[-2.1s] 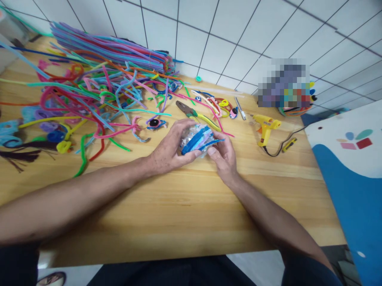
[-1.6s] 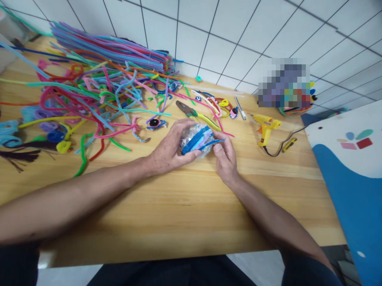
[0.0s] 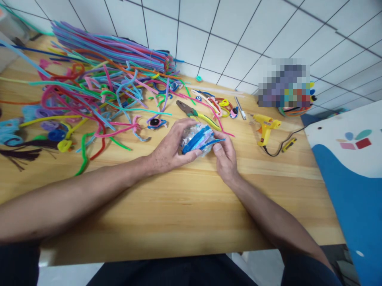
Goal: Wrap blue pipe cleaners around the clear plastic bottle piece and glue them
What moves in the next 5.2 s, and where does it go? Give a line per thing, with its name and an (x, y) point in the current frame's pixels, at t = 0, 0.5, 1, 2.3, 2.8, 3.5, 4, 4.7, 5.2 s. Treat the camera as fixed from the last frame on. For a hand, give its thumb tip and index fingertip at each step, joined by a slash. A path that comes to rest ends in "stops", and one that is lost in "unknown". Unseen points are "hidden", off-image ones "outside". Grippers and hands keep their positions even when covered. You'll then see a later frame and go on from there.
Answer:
right hand: (215, 144)/(212, 134) (213, 144)/(211, 134) (214, 144)/(212, 134) (220, 143)/(224, 132) (215, 142)/(216, 141) stops

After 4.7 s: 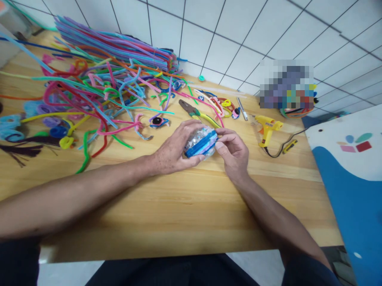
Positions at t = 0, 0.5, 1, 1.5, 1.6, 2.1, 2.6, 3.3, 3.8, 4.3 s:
right hand: (216, 143)/(217, 143) (216, 142)/(217, 141) (215, 141)/(217, 142) (218, 140)/(216, 140) (218, 140)/(216, 140) (224, 141)/(220, 141) (215, 148)/(216, 147) (215, 146)/(216, 145) (218, 143)/(220, 142) (219, 141)/(220, 140)

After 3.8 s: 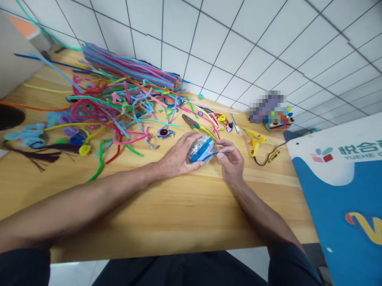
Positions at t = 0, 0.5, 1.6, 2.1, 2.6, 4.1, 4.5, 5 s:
right hand: (217, 153)/(218, 152) (217, 151)/(218, 151) (217, 152)/(215, 150) (212, 157)/(214, 143) (209, 158)/(212, 142) (205, 163)/(213, 140) stops

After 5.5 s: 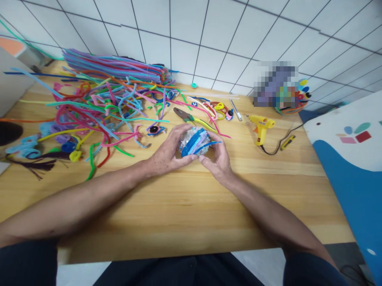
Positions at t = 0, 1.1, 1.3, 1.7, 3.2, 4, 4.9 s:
right hand: (197, 157)/(206, 133) (197, 157)/(205, 133) (198, 157)/(205, 133) (197, 156)/(206, 132) (196, 157)/(206, 133) (210, 149)/(210, 142) (206, 143)/(207, 142)

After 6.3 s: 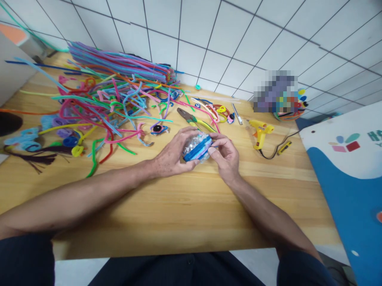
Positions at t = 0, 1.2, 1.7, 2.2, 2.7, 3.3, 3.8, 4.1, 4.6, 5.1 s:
yellow hot glue gun: (261, 130) (261, 130) (261, 130) (261, 130) (261, 130) (261, 130) (261, 130) (261, 130) (261, 130) (256, 139)
right hand: (208, 149)/(211, 147) (206, 151)/(211, 147) (207, 151)/(211, 146) (207, 149)/(211, 147) (207, 150)/(211, 147) (208, 149)/(211, 147) (208, 149)/(210, 147) (228, 137)/(228, 136) (266, 136)/(278, 133) unknown

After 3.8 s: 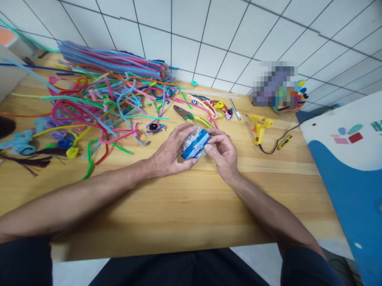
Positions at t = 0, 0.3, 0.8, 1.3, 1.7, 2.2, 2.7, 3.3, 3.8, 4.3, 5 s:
yellow hot glue gun: (260, 124) (260, 124) (260, 124) (253, 133) (241, 148) (229, 154) (231, 154) (233, 154) (233, 155) (233, 156) (213, 158)
left hand: (196, 161)/(200, 128) (194, 157)/(199, 129) (197, 159)/(199, 129) (195, 158)/(197, 129) (194, 154)/(195, 127) stops
right hand: (205, 146)/(207, 144) (224, 133)/(225, 131) (265, 130)/(277, 127) unknown

